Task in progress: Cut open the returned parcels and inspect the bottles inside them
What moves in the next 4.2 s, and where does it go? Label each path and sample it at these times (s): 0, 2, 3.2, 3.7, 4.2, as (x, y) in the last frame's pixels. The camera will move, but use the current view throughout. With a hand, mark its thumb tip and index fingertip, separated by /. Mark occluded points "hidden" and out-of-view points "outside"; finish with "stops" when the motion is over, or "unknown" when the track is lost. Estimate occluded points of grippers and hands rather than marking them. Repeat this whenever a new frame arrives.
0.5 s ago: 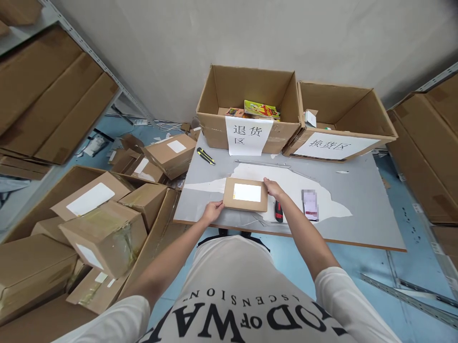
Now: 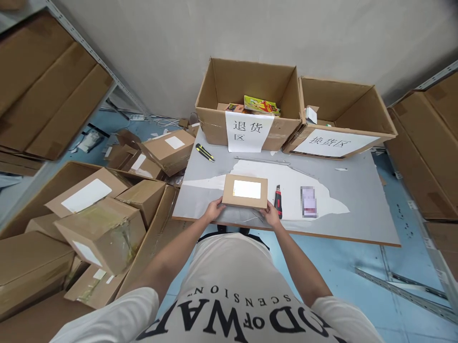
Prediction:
left hand: (227, 207)/(227, 197) (226, 203)/(227, 197) (230, 192)/(229, 187) (228, 192)/(226, 187) (228, 208)/(227, 195)

